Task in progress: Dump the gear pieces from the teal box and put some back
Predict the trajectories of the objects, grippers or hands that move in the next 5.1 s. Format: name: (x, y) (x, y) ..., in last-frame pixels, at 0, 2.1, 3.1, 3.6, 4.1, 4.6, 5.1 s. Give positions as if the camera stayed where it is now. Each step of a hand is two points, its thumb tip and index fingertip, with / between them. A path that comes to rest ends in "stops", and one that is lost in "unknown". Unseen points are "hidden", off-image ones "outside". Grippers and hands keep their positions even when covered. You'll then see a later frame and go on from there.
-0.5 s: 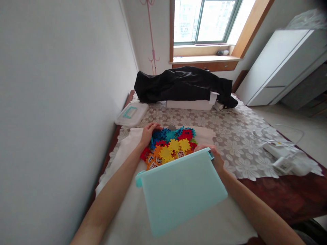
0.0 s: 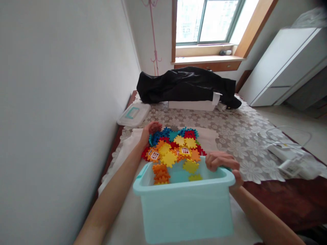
teal plastic box: (185, 197) (183, 213) (174, 208) (179, 207) stops
left hand: (155, 122)/(158, 124) (159, 124)/(161, 126) (160, 124)/(162, 126) (162, 126)/(162, 127) (162, 126)/(162, 128) (158, 124)/(159, 127) (161, 124)/(163, 126)
right hand: (237, 172)/(216, 176) (242, 201)/(213, 177) (246, 188)/(208, 171) (202, 142)/(199, 136) (192, 141)/(194, 139) (190, 144)/(193, 134) (193, 140)/(194, 133)

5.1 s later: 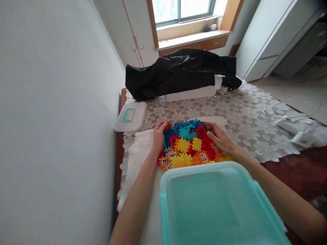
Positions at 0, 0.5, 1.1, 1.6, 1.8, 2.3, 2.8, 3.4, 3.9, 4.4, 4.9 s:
left hand: (167, 123)/(169, 124) (175, 129)/(175, 126) (175, 132)/(176, 128) (181, 136)/(181, 131) (180, 133)/(180, 133) (180, 132)/(181, 131) (180, 134)/(180, 133) (180, 133)/(181, 131) (177, 131)/(178, 130) (177, 132)/(178, 131) (176, 134)/(177, 131)
right hand: (205, 131)/(203, 123) (211, 127)/(206, 127) (205, 133)/(201, 130) (200, 132)/(199, 120) (198, 130)/(195, 122) (204, 130)/(200, 123) (204, 131)/(201, 123) (203, 130)/(200, 122) (206, 132)/(204, 122) (206, 131)/(203, 122) (211, 127)/(204, 125)

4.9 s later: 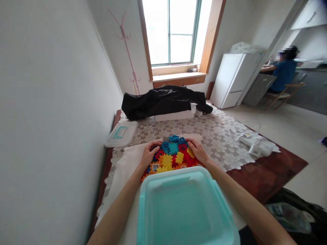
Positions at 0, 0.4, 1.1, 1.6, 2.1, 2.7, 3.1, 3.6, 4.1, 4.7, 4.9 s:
yellow gear piece: hidden hidden hidden hidden hidden hidden (166, 160) (168, 174) (183, 199) stops
left hand: (160, 146)/(161, 145) (160, 145)/(162, 144) (160, 144)/(160, 144) (161, 145)/(162, 145) (163, 144)/(163, 145) (164, 144)/(164, 148) (169, 158)/(168, 156) (173, 169)/(172, 171) (177, 159)/(175, 160) (179, 172)/(178, 167) (180, 169)/(176, 167)
right hand: (188, 141)/(185, 141) (188, 143)/(186, 139) (188, 145)/(186, 141) (189, 144)/(186, 142) (191, 143)/(188, 144) (189, 145)/(193, 150) (193, 142)/(195, 148) (193, 142)/(195, 148) (194, 142)/(195, 149) (193, 142)/(193, 140) (191, 141)/(191, 139)

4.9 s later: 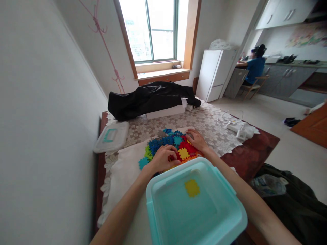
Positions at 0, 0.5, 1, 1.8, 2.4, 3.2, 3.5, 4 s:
yellow gear piece: hidden hidden (167, 160) (180, 204) stops
red window gear piece: hidden hidden hidden hidden (176, 159) (172, 150) (170, 152) (180, 174)
left hand: (180, 163)/(176, 162) (180, 166)/(178, 164) (173, 147)/(170, 150) (182, 155)/(182, 153) (174, 154)/(174, 153) (172, 145)/(169, 146) (173, 146)/(170, 149) (187, 170)/(181, 165)

